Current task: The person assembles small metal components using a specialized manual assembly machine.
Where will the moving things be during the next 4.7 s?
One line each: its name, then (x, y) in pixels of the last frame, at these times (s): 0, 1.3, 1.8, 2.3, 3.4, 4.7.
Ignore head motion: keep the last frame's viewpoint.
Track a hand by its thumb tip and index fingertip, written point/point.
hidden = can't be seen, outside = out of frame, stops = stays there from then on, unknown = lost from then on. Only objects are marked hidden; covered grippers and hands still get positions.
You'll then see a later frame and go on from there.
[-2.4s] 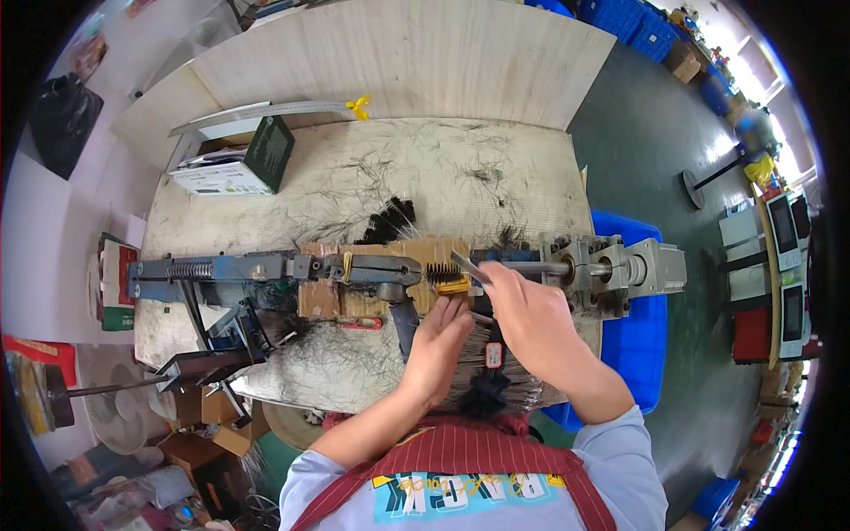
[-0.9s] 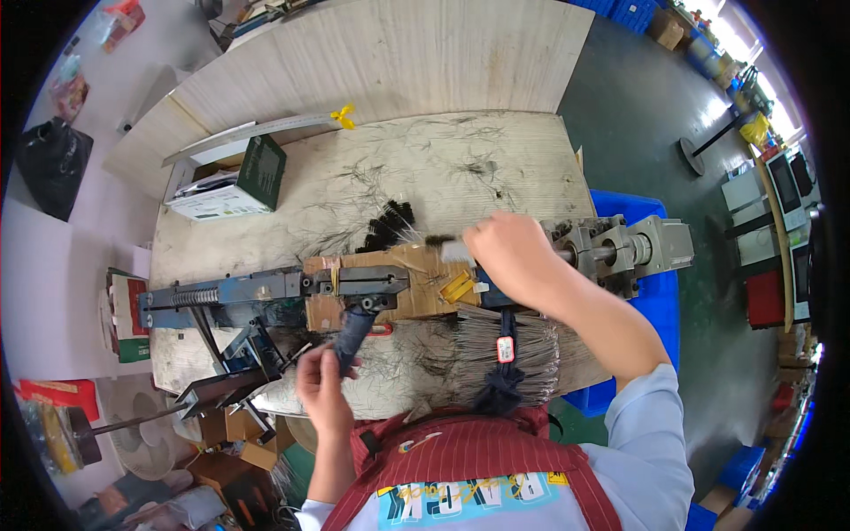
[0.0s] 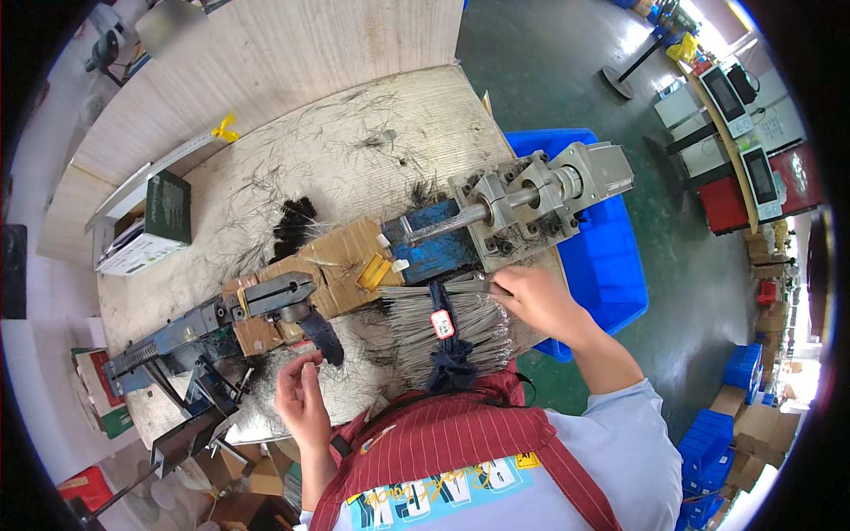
flat gray metal plate: (497, 288) (325, 287) (318, 292) (311, 280) (401, 267) (352, 212)
yellow bristle holder: (375, 272) hidden hidden hidden (403, 291) (360, 226)
dark cloth-wrapped clamp lever: (321, 337) (321, 337) (333, 336) (345, 335) (331, 336) (331, 336)
left hand: (309, 367)/(310, 357) (282, 340)/(278, 333) (339, 330)/(322, 319) (392, 339)/(396, 348) (254, 387)/(267, 390) (356, 270)/(378, 276)
right hand: (497, 294)/(505, 288) (350, 282)/(354, 270) (338, 279)/(343, 272) (334, 285)/(342, 271) (410, 286)/(404, 268) (371, 210)/(368, 197)

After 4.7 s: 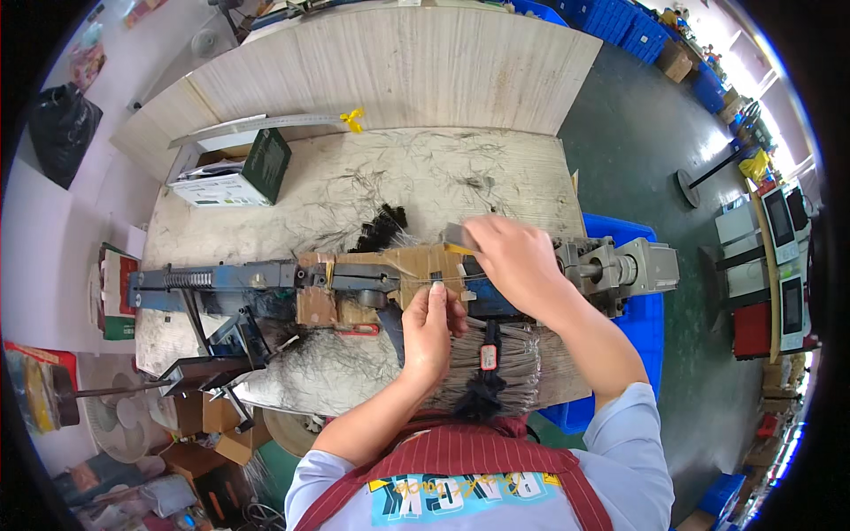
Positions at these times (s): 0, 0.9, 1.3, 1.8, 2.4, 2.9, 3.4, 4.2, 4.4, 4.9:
flat gray metal plate: (458, 235) hidden hidden (451, 262) (462, 270) (457, 320) (451, 298) (444, 266) (469, 289) (523, 340)
yellow bristle holder: (458, 248) (428, 279) (423, 280) (426, 279) (426, 284) (434, 288) (441, 291) stops
dark cloth-wrapped clamp lever: (393, 329) (393, 329) (393, 329) (393, 329) (393, 329) (393, 329) (416, 327) (336, 326) (361, 328) (408, 320)
black twisted-wire brush: (434, 276) (434, 276) (434, 276) (434, 276) (434, 276) (434, 276) (434, 276) (432, 246) (401, 214) hidden
left hand: (437, 285)/(453, 297) (388, 285)/(427, 274) (386, 292)/(423, 281) (390, 291)/(429, 285) (402, 289)/(435, 289) (421, 359)/(427, 344) (225, 424)/(228, 426) (309, 347)/(314, 339) (327, 338)/(335, 332) (355, 349)/(354, 335)
right hand: (474, 239)/(475, 228) (475, 251)/(471, 233) (453, 297)/(453, 285) (470, 279)/(473, 261) (468, 309)/(451, 269) (468, 348)/(467, 323) (405, 361)/(420, 337) (468, 258)/(469, 254) (442, 232)/(442, 233) (526, 350)/(537, 344)

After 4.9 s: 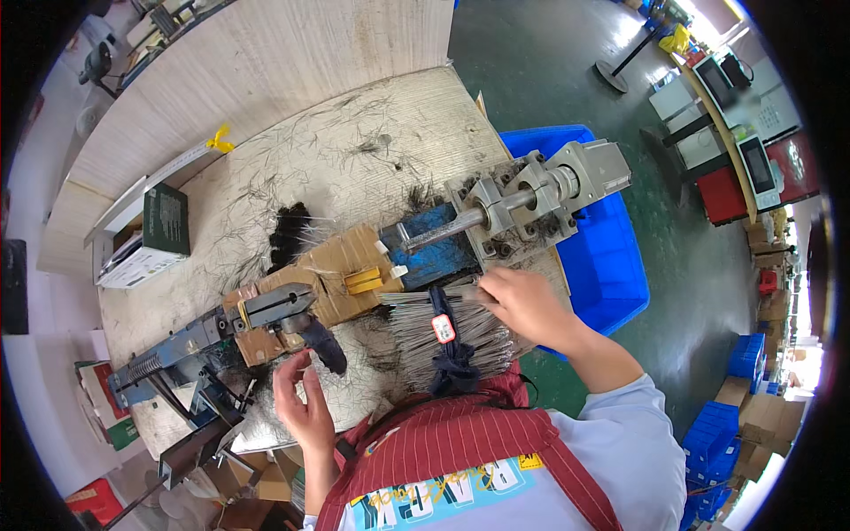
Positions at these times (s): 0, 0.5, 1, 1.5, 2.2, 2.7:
flat gray metal plate: (477, 293) (523, 278) (509, 265) (370, 304) (327, 306) (323, 285)
thin metal wire stem: hidden (496, 286) (458, 265) (345, 276) (312, 288) (309, 289)
left hand: (312, 370)/(305, 356) (379, 337)/(377, 324) (420, 297)/(429, 286) (341, 299)/(332, 303) (348, 330)/(349, 320) (351, 328)/(347, 317)
right hand: (484, 303)/(493, 292) (526, 289)/(532, 282) (500, 263)/(496, 241) (390, 274)/(371, 261) (345, 290)/(345, 281) (348, 286)/(347, 280)

